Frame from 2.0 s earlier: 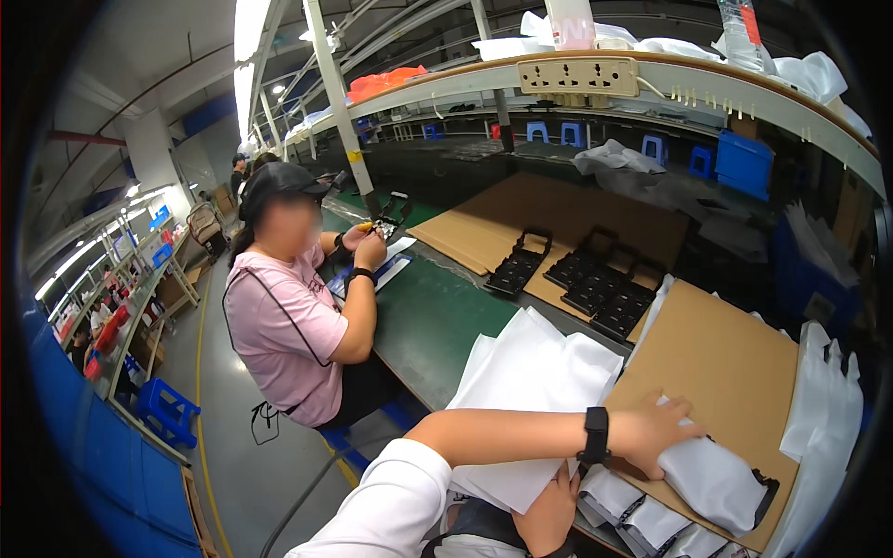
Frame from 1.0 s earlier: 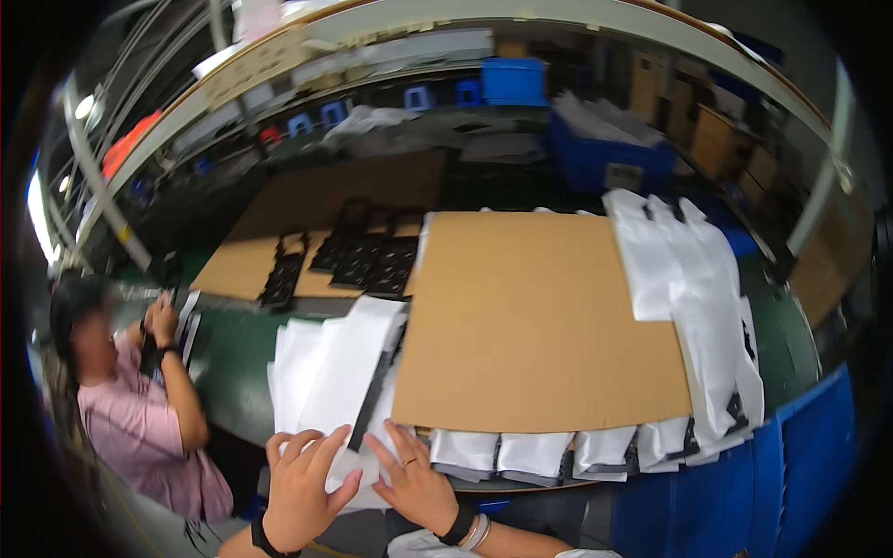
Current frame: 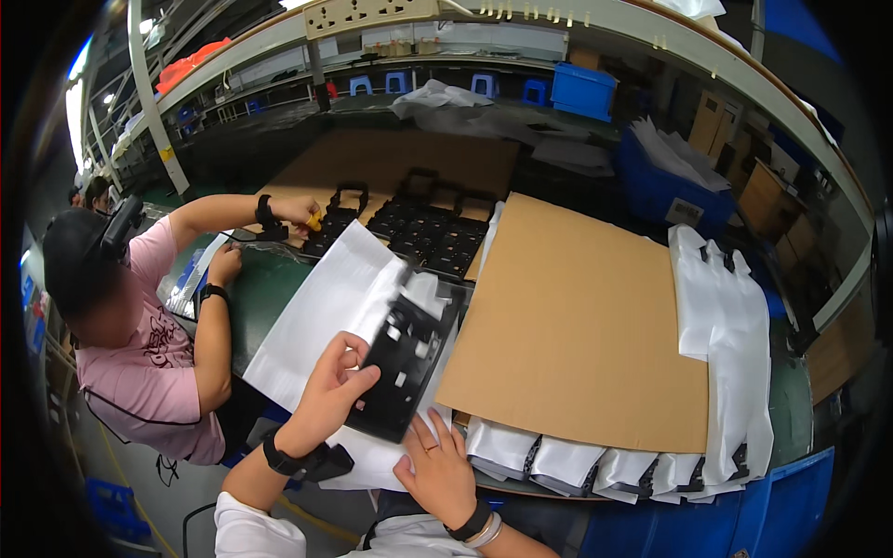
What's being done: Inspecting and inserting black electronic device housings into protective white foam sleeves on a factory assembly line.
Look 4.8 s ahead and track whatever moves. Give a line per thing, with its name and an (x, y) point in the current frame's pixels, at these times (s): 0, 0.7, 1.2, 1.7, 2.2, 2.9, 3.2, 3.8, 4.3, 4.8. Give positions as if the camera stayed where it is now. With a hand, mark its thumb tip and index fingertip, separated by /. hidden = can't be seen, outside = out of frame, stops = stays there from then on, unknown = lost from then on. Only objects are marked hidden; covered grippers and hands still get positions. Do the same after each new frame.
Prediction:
black plastic device housing: (407, 354) (345, 363) (339, 371) (350, 365) (412, 359) (480, 300) (480, 297) (361, 180) (351, 203) (339, 219)
left hand: (379, 372)/(374, 364) (324, 377)/(348, 367) (330, 392)/(350, 369) (360, 389)/(352, 359) (372, 430)/(385, 395) (430, 374)/(444, 302) (436, 294)/(465, 263) (358, 229)/(351, 202) (368, 214)/(357, 199) (364, 463)/(354, 397)
right hand: (408, 459)/(404, 428) (382, 472)/(386, 427) (388, 467)/(394, 427) (388, 474)/(393, 441) (390, 471)/(394, 440) (397, 460)/(397, 432) (402, 463)/(396, 429) (404, 461)/(393, 427) (399, 463)/(388, 429) (397, 462)/(388, 426)

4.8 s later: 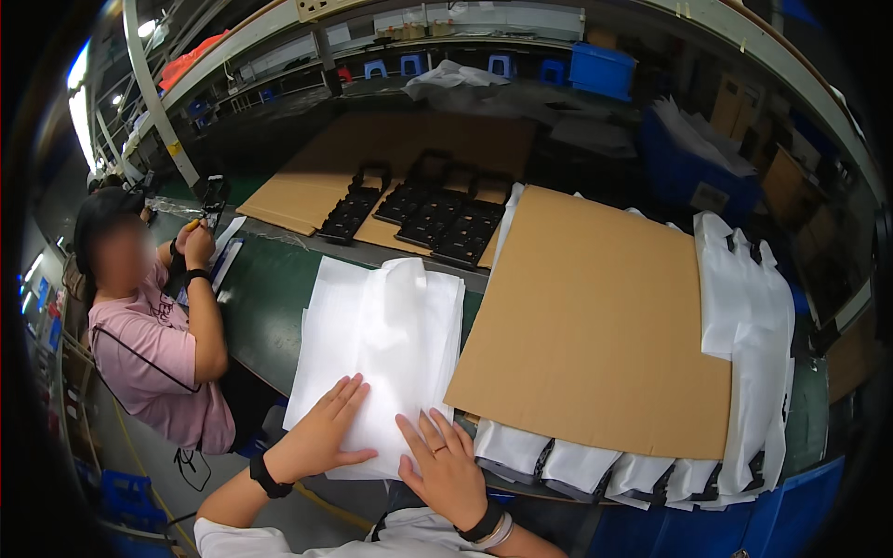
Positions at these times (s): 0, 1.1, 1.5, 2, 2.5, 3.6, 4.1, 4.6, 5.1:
white foam sleeve: (377, 356) (380, 367) (379, 365) (403, 415) (353, 373) (386, 349) stops
white foam sleeve: hidden hidden hidden hidden hidden (720, 292) (720, 292) (695, 287) (482, 328)
left hand: (375, 456)/(367, 389) (345, 431)/(357, 398) (338, 411)/(344, 398) (412, 516)/(450, 497) (308, 420)/(307, 380) (394, 486)/(400, 428) (579, 415)/(595, 356) (694, 336)/(664, 306) (443, 405)/(415, 372)
right hand: (408, 457)/(400, 421) (407, 455)/(422, 407) (403, 456)/(410, 425) (427, 469)/(416, 446) (415, 462)/(413, 433) (409, 462)/(410, 423) (394, 457)/(399, 431) (401, 456)/(398, 432) (407, 456)/(405, 428)

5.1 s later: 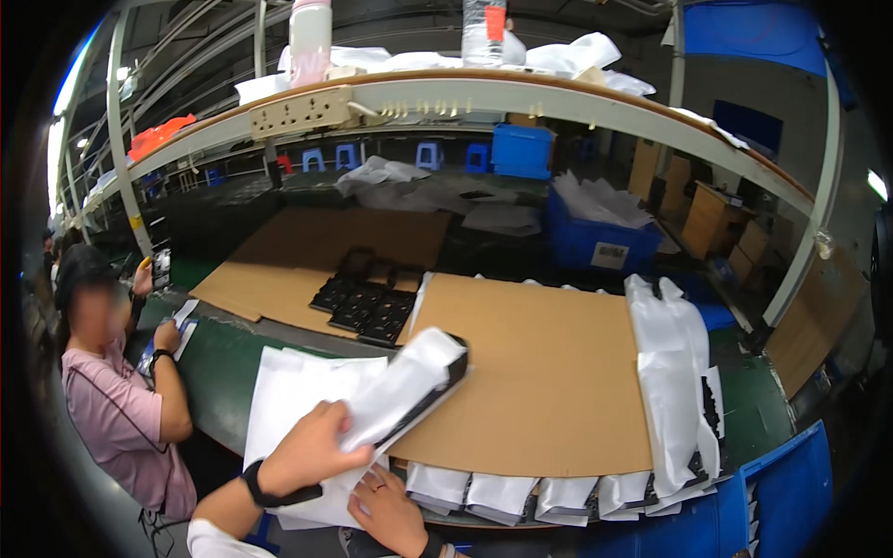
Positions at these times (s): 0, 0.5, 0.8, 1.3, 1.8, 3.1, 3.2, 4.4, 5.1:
black plastic device housing: (433, 393) (344, 431) (358, 427) (305, 423) (320, 422) (308, 344) (311, 341) (310, 276) (310, 276)
white foam sleeve: (398, 391) (319, 416) stops
white foam sleeve: hidden hidden hidden hidden hidden hidden hidden (638, 330) (395, 417)
left hand: (372, 452)/(347, 429) (267, 453)/(261, 421) (353, 492)/(331, 443) (281, 466)/(302, 437) (262, 478)/(323, 451) (297, 393)/(304, 361) (299, 390)/(305, 360) (623, 355)/(621, 338) (380, 481)/(363, 437)
right hand: (352, 505)/(347, 481) (344, 498)/(360, 465) (358, 500)/(364, 472) (342, 509)/(352, 477) (371, 511)/(363, 470) (356, 513)/(354, 472) (355, 512)/(353, 472) (336, 510)/(339, 471) (343, 510)/(347, 486)

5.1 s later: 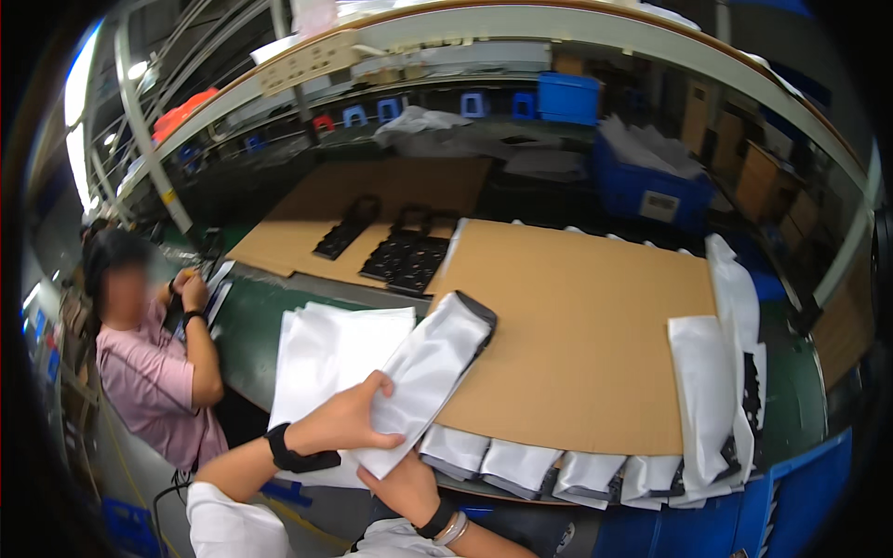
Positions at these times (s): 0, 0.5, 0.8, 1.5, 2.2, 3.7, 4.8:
black plastic device housing: (472, 335) (348, 349) (348, 349) (334, 376) (288, 368) (281, 380) (289, 342)
white foam sleeve: (423, 374) (344, 390) (335, 379) (307, 356) stops
left hand: (400, 442)/(387, 395) (384, 515)/(388, 481) (345, 446)/(332, 412) (342, 446)/(316, 398) (276, 409)/(301, 383) (230, 450)/(313, 415) (250, 357)/(306, 331)
right hand: (364, 469)/(371, 445) (373, 467)/(373, 432) (366, 466)/(363, 438) (366, 467)/(358, 446) (365, 460)/(357, 432) (383, 460)/(377, 429) (379, 461)/(372, 431)

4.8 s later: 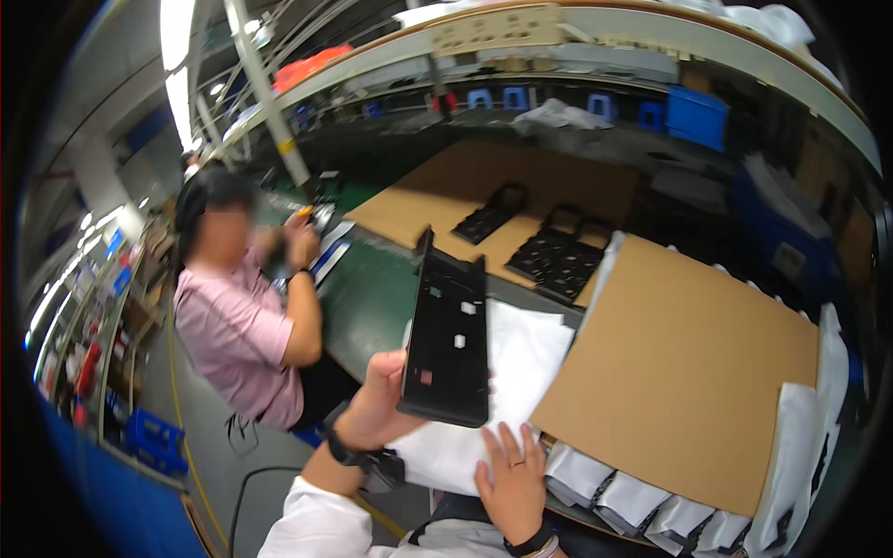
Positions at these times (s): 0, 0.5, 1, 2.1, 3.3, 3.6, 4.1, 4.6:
black plastic device housing: (449, 335) (526, 210) (499, 218) stops
black plastic device housing: hidden hidden hidden (711, 399) (520, 384) (504, 388) (488, 372) (479, 349)
white foam sleeve: (788, 463) (788, 463) (788, 463) (688, 406) (488, 375) (469, 375) stops
left hand: (397, 345)/(463, 323) (518, 238)/(518, 228) (659, 244)/(661, 229) (661, 402)/(713, 378) (483, 452)/(494, 400) (486, 475)/(507, 426) (477, 377)/(478, 377) (450, 375)/(462, 343)
right hand: (483, 466)/(488, 435) (476, 469)/(487, 438) (480, 459)/(488, 427) (472, 456)/(475, 427) (474, 463)/(480, 450) (476, 467)/(480, 451) (468, 465)/(482, 441) (487, 477)/(494, 437)

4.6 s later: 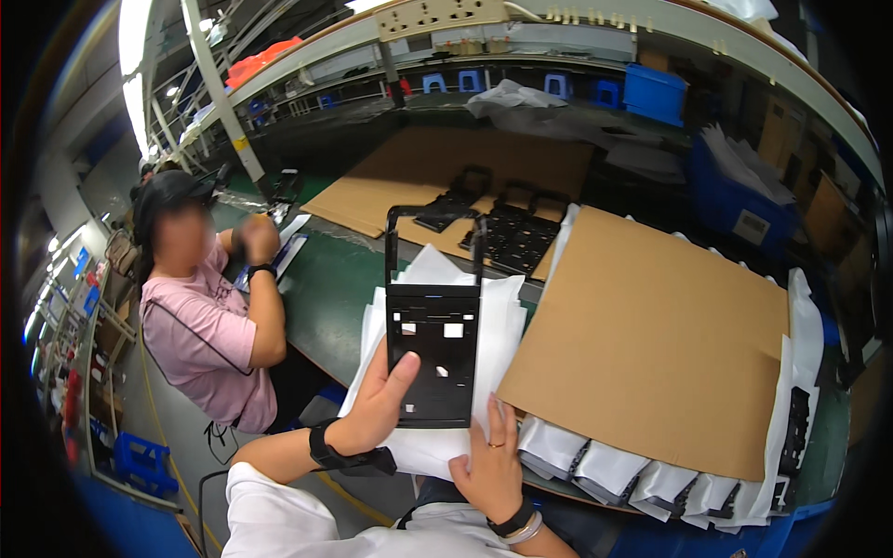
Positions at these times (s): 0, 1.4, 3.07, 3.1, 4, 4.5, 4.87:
black plastic device housing: (434, 328) (400, 183) (394, 214) (394, 214) (394, 214) hidden hidden
black plastic device housing: hidden hidden hidden hidden hidden (474, 324) (450, 383)
white foam sleeve: hidden hidden (725, 418) (723, 417) (632, 383) (458, 373) (422, 324)
left hand: (410, 357)/(420, 324) (397, 211)/(401, 202) (706, 416)/(723, 382) (701, 411)/(714, 378) (609, 397)/(613, 337) (436, 407)/(452, 341) (428, 387)/(426, 341)
right hand: (462, 458)/(464, 417) (453, 458)/(445, 427) (443, 452)/(449, 422) (448, 449)/(451, 422) (447, 449)/(444, 414) (448, 449)/(451, 410) (448, 451)/(452, 421)

